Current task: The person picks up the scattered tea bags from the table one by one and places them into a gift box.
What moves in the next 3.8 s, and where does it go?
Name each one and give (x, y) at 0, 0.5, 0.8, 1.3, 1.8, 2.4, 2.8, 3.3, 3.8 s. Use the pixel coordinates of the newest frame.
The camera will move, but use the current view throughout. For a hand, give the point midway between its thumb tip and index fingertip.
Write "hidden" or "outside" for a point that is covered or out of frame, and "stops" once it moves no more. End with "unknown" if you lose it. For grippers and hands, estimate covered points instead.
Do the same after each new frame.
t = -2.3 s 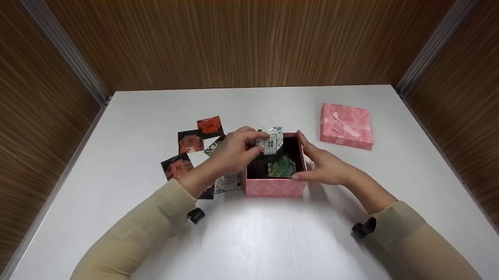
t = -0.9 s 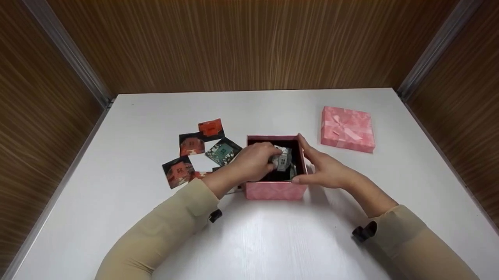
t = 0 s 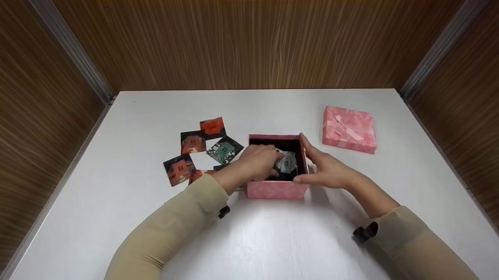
left hand: (283, 168) (287, 155) (275, 133) (209, 124) (187, 147) (183, 163) stops

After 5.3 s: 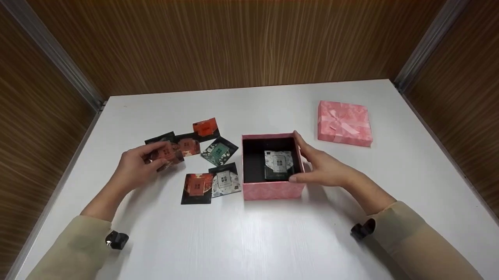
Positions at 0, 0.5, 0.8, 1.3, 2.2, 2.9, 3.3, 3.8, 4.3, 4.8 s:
red-brown and black tea bag: (165, 151) (195, 135) (219, 131) (252, 140) (271, 157) (276, 162) (276, 163) stops
left hand: (171, 151) (199, 134) (223, 131) (258, 139) (281, 153) (283, 159) (283, 161) (281, 164) (280, 167) (283, 154)

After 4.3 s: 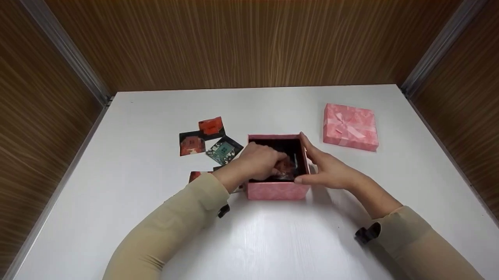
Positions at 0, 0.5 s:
left hand: (285, 168) (289, 155)

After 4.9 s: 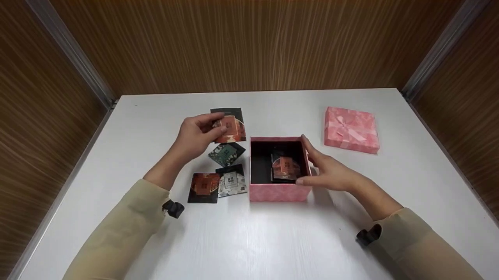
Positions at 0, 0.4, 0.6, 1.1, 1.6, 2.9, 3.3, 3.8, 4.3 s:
red-brown and black tea bag: (228, 125) (256, 138) (264, 144) (278, 156) (283, 163) (286, 167) stops
left hand: (230, 120) (258, 134) (265, 139) (281, 150) (289, 156) (285, 168) (289, 165) (270, 120) (216, 108)

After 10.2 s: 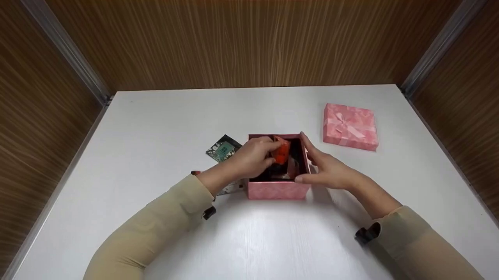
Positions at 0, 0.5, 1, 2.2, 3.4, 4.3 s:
red and black tea bag: (196, 173) (196, 173) (196, 173) (196, 173) (202, 186) (200, 177)
left hand: (284, 149) (286, 159) (283, 164) (229, 141) (207, 180) (203, 171)

